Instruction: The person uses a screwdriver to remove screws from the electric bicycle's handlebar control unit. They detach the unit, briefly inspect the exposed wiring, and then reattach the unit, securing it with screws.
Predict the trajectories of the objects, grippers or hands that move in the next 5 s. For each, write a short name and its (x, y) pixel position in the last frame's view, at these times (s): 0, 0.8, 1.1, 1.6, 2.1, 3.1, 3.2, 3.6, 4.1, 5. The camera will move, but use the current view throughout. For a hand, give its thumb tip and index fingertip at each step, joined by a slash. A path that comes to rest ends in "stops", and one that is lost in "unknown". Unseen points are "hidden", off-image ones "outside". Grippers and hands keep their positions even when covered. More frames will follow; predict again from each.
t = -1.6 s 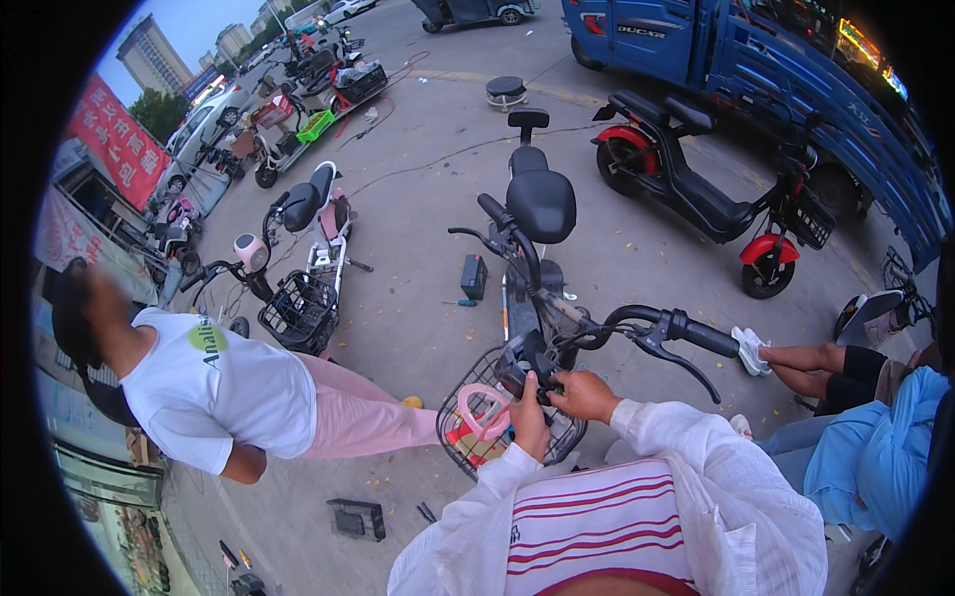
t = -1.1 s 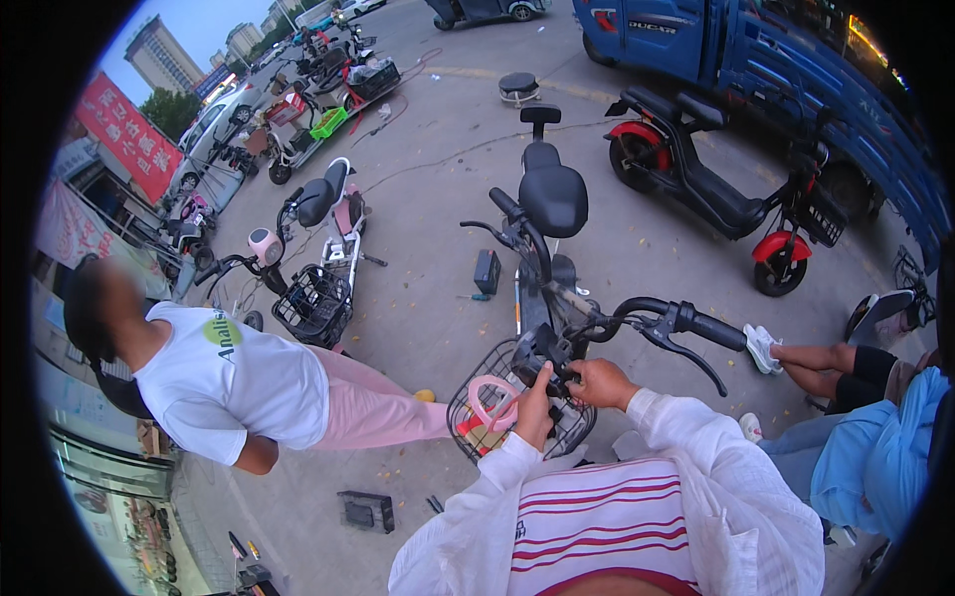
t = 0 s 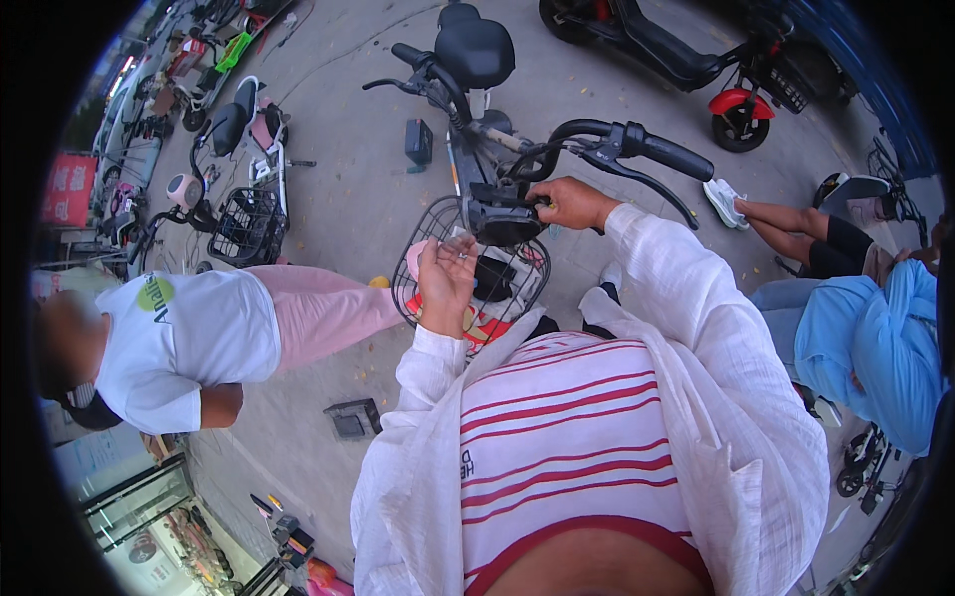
yellow and black screwdriver: hidden hidden hidden (644, 269) (625, 264) (584, 254) (584, 252) (613, 283) (643, 317) (609, 377)
small metal screws: (458, 256) hidden hidden hidden hidden hidden hidden hidden (565, 328) (529, 321)
left hand: (428, 236)/(456, 232) (525, 242)/(514, 220) (533, 244)/(526, 220) (526, 248)/(524, 227) (502, 250)/(508, 229) (504, 286)/(505, 270) (499, 281)/(500, 265) (514, 274)/(514, 263) (561, 315)/(569, 317) (533, 320)/(531, 320)
right hand: (542, 213)/(530, 202) (546, 209)/(532, 200) (543, 215)/(529, 203) (649, 224)/(649, 214) (526, 222)/(527, 192) (533, 209)/(529, 204) (531, 209)/(528, 204) (532, 223)/(525, 204) (635, 269)/(633, 258) (613, 367)/(610, 364)

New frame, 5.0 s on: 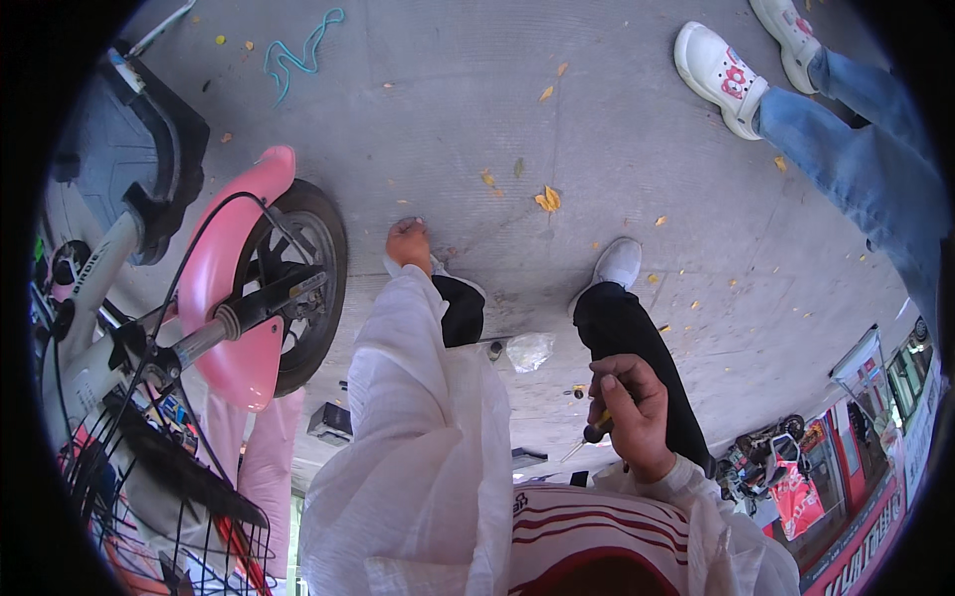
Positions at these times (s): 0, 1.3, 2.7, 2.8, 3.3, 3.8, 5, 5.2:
small metal screws: (409, 225) (434, 61) hidden hidden hidden hidden hidden hidden
left hand: (414, 219)/(412, 220) (432, 68)/(433, 49) unknown

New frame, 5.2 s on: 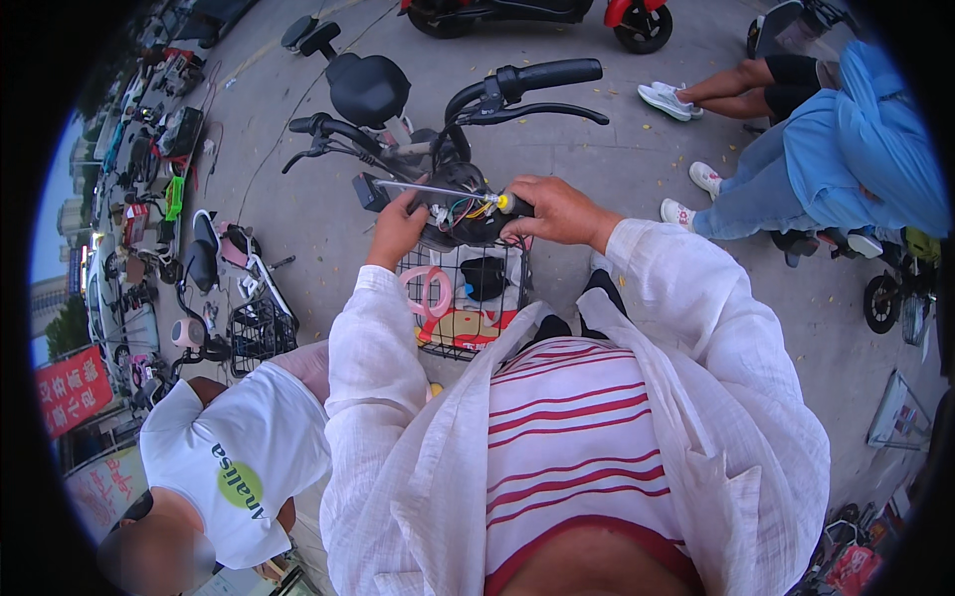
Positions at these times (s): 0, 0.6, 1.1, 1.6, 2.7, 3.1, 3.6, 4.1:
yellow and black screwdriver: (503, 201) (520, 253) (517, 214) (520, 212) (538, 218) (556, 250) (469, 214) (477, 225)
left hand: (425, 209)/(425, 180) (424, 212)/(427, 180) (424, 213)/(430, 177) (424, 214)/(428, 182) (437, 181)/(433, 180) (424, 186)/(423, 186) (418, 181)/(420, 184) (424, 200)/(430, 191)
right hand: (506, 235)/(511, 209) (533, 265)/(520, 246) (512, 236)/(516, 193) (521, 238)/(512, 199) (542, 243)/(537, 213) (572, 280)/(565, 254) (502, 234)/(476, 206) (495, 255)/(489, 221)

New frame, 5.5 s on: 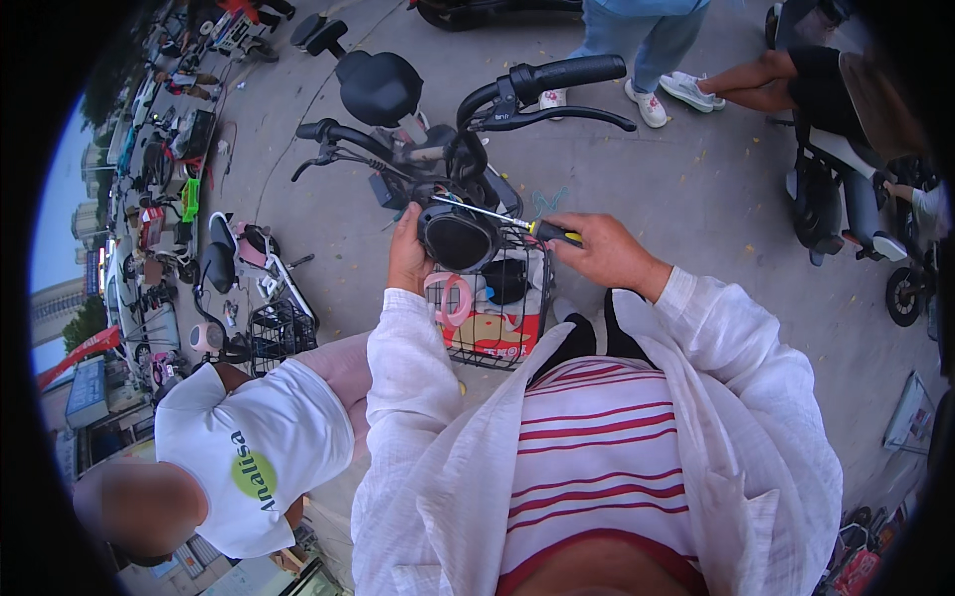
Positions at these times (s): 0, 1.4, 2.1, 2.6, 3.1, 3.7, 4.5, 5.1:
yellow and black screwdriver: (534, 228) (517, 222) (526, 213) (517, 209) (516, 199) (520, 197) stops
left hand: (410, 203)/(432, 198) (408, 199)/(432, 194) (413, 201)/(435, 195) (409, 202)/(431, 196) (404, 204)/(431, 195) (414, 208)/(404, 202) (418, 207)/(408, 197) unknown
right hand: (556, 246)/(546, 226) (544, 230)/(537, 227) (564, 207)/(557, 215) (561, 215)/(570, 198) (569, 200)/(576, 181) (571, 186)/(575, 183) stops

